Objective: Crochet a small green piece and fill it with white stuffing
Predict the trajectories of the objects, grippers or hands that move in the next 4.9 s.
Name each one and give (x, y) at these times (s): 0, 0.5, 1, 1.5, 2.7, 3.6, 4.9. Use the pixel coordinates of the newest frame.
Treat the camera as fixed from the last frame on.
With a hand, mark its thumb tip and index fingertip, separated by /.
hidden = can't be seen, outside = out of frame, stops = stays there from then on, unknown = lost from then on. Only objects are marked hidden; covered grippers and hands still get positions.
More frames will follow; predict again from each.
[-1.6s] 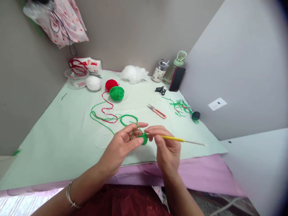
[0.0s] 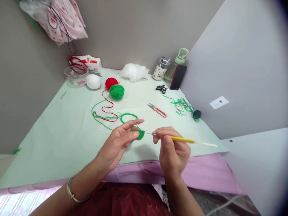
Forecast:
yellow-handled crochet hook: (180, 139) (178, 144) (173, 130) (157, 162) (173, 129) (172, 142) (155, 165)
right hand: (161, 135)/(154, 134) (158, 136)/(151, 133) (163, 129)/(154, 132) (149, 142)/(142, 137) (164, 129)/(155, 132) (153, 137)/(146, 134) (149, 144)/(141, 139)

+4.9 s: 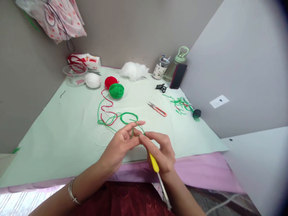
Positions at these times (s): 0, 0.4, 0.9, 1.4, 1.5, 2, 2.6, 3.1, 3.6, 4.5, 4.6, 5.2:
yellow-handled crochet hook: (154, 163) (172, 140) (171, 134) (175, 132) (177, 140) (177, 136) (174, 133) (174, 128) (176, 149) (151, 161) (171, 150) (172, 128)
right hand: (149, 143)/(141, 138) (155, 135)/(148, 134) (159, 131)/(151, 132) (163, 131)/(154, 132) (158, 137)/(149, 134) (161, 134)/(153, 134) (159, 132)/(153, 131) (164, 129)/(155, 132) (156, 144)/(147, 139) (148, 141)/(139, 137) (154, 138)/(147, 134) (163, 128)/(156, 131)

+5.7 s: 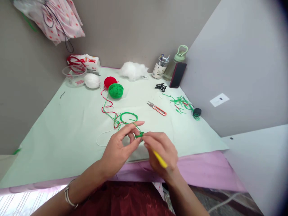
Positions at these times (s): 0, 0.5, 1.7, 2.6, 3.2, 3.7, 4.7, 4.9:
yellow-handled crochet hook: (161, 160) (170, 143) (174, 131) (171, 136) (168, 136) (171, 129) (170, 154) (151, 166)
right hand: (148, 143)/(140, 139) (154, 136)/(147, 135) (162, 132)/(153, 134) (157, 134)/(149, 134) (155, 134)/(148, 133) (161, 130)/(152, 133) (150, 145)/(142, 141) (144, 145)/(136, 141)

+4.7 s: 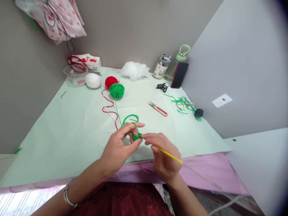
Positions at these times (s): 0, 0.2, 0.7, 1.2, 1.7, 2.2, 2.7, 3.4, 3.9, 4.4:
yellow-handled crochet hook: (171, 156) (152, 167) (170, 143) (174, 136) (171, 131) (165, 126) (172, 130) (174, 167) (177, 137) (159, 162)
small green crochet piece: (137, 137) (139, 138) (141, 137) (140, 138) (143, 140) (140, 143) (143, 141) (141, 139) (140, 138) (140, 143)
left hand: (141, 139)/(143, 126) (145, 141)/(145, 125) (146, 139)/(146, 124) (144, 135)/(145, 126) (143, 135)/(145, 125) (144, 143)/(149, 126) (144, 139)/(146, 126) (143, 138)/(144, 127) (142, 136)/(143, 124) (143, 135)/(146, 125)
right hand: (152, 146)/(143, 142) (145, 146)/(137, 142) (153, 137)/(147, 134) (160, 134)/(152, 134) (161, 130)/(154, 132) (161, 126)/(153, 132) (164, 129)/(156, 132) (152, 149)/(146, 142) (163, 136)/(155, 136) (148, 143)/(143, 137)

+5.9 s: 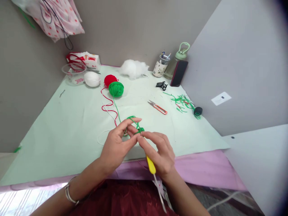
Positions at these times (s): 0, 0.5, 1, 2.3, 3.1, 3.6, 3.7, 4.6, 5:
yellow-handled crochet hook: (151, 165) (176, 138) (171, 127) (175, 131) (176, 128) (172, 127) (173, 126) (181, 144) (179, 158)
small green crochet piece: (140, 131) (142, 139) (139, 140) (141, 134) (137, 136) (146, 137) (144, 137) (138, 133) (136, 133)
left hand: (143, 134)/(141, 122) (143, 135)/(145, 123) (143, 138)/(147, 123) (143, 127)/(139, 112) (142, 128)/(145, 118) (147, 135)/(147, 122) (146, 136)/(146, 122) (143, 134)/(143, 122) (141, 133)/(141, 123)
right hand: (145, 143)/(135, 139) (159, 135)/(152, 135) (163, 126)/(157, 129) (155, 131)/(147, 131) (162, 126)/(155, 127) (161, 125)/(155, 128) (163, 124)/(156, 129) (158, 138)/(149, 136) (155, 144)/(147, 142)

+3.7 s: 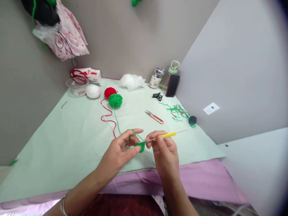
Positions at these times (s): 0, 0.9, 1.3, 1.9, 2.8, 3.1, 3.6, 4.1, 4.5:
yellow-handled crochet hook: (166, 136) (174, 153) (172, 166) (145, 175) (170, 143) (166, 144) (164, 138) (166, 136) (172, 142)
small green crochet piece: (141, 147) (135, 143) (134, 143) (135, 145) (135, 144) (138, 145) (138, 147) (139, 146) (136, 146)
left hand: (142, 145)/(143, 132) (139, 144)/(140, 132) (138, 143)/(138, 133) (140, 144)/(138, 129) (139, 140)/(141, 131) (141, 142)/(142, 128) (142, 145)/(144, 134) (141, 144)/(142, 132) (139, 145)/(142, 134)
right hand: (158, 134)/(151, 139) (153, 147)/(145, 146) (151, 153)/(143, 151) (140, 152)/(131, 149) (154, 140)/(148, 140) (150, 140)/(145, 140) (154, 138)/(148, 141) (158, 135)/(152, 139) (157, 140)/(149, 143)

